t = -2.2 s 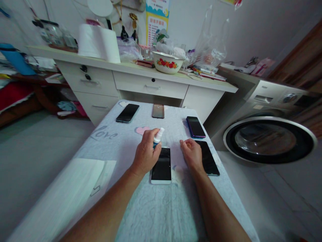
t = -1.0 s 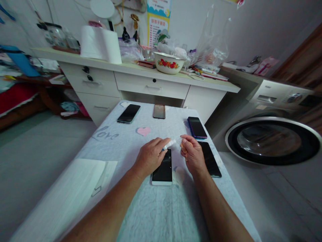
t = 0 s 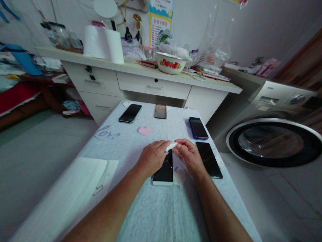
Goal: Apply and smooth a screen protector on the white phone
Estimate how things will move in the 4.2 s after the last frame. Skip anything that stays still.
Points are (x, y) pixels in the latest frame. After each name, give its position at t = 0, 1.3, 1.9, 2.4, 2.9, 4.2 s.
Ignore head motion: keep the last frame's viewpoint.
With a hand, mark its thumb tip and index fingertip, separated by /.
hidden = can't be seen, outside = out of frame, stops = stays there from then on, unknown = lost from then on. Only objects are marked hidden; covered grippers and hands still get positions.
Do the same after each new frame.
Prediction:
small white spray bottle with blue label: (169, 148) (155, 135) (153, 131) (151, 130) (151, 130) (165, 124)
small orange wiping pad: (176, 150) (170, 149) (168, 147) (168, 146) (168, 149) (168, 151)
left hand: (166, 153)/(172, 144) (159, 139)/(159, 130) (155, 134)/(154, 126) (153, 134)/(152, 126) (153, 133)/(151, 126) (162, 129)/(162, 125)
right hand: (178, 145)/(176, 143) (173, 149)/(175, 148) (170, 149)/(167, 148) (171, 148)/(170, 143) (170, 149)/(167, 150) (170, 151)/(168, 152)

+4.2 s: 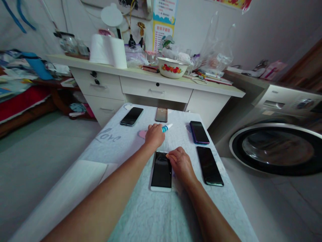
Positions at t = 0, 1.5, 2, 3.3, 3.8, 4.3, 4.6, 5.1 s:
small white spray bottle with blue label: (166, 128) (158, 124) stops
small orange wiping pad: (167, 156) (167, 178) (169, 163) (165, 153) (165, 153) (165, 153) (170, 153) hidden
left hand: (162, 133)/(163, 129) (159, 129)/(157, 126) (155, 141)/(153, 131) (159, 197)/(156, 158) (159, 194)/(156, 159) stops
right hand: (169, 155)/(168, 157) (167, 177)/(167, 178) (171, 162)/(170, 163) (167, 152)/(164, 154) (158, 151)/(156, 153) (167, 152)/(164, 154) (172, 152)/(169, 154) (162, 150)/(160, 153)

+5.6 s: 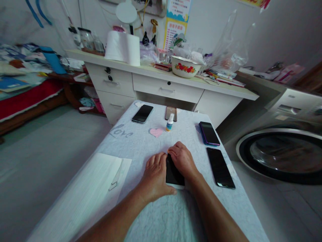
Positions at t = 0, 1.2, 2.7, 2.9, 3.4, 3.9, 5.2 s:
small orange wiping pad: hidden hidden (176, 153) (178, 151) (172, 160) (168, 174) (176, 187)
left hand: (174, 192)/(169, 157) (169, 190)/(165, 168) (170, 190)/(167, 160) (170, 190)/(167, 161) (170, 190)/(167, 160) (169, 191)/(170, 158) (170, 196)/(170, 159)
right hand: (170, 151)/(167, 153) (171, 155)/(168, 156) (178, 152)/(175, 154) (180, 151)/(177, 152) (175, 161)/(170, 161) (172, 174)/(167, 177) (179, 185)/(176, 191)

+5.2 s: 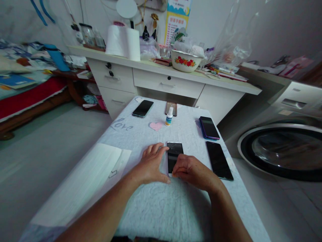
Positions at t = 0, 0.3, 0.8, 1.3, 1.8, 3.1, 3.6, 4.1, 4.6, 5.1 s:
small orange wiping pad: (173, 175) (169, 175) (177, 176) (180, 176) (171, 175) (176, 176) (169, 170) (176, 156) (172, 164) (176, 161)
right hand: (176, 173)/(173, 179) (172, 173)/(170, 178) (181, 174)/(177, 178) (184, 173)/(181, 178) (174, 172)/(172, 177) (179, 173)/(176, 177) (172, 169)/(169, 173) (179, 156)/(176, 157) (176, 164)/(172, 166) (179, 159)/(176, 162)

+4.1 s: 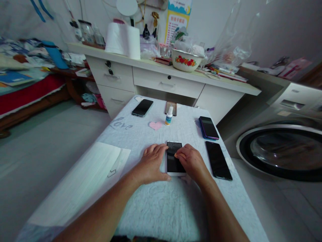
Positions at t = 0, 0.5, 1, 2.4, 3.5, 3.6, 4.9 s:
small orange wiping pad: (176, 156) (172, 163) (176, 161) (180, 173) (177, 169) (178, 166) (181, 142)
right hand: (178, 155)/(175, 156) (175, 163)/(172, 166) (179, 159)/(175, 161) (183, 172)/(181, 174) (179, 168)/(178, 169) (178, 166)/(178, 167) (182, 141)/(181, 142)

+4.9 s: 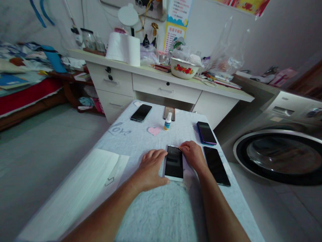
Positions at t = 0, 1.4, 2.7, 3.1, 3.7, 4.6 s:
small orange wiping pad: (180, 148) hidden hidden hidden hidden (166, 160)
right hand: (181, 147)/(180, 148) (172, 145)/(169, 148) (173, 144)/(171, 147) (169, 145)/(168, 147) (170, 144)/(168, 147) (168, 159)/(165, 161)

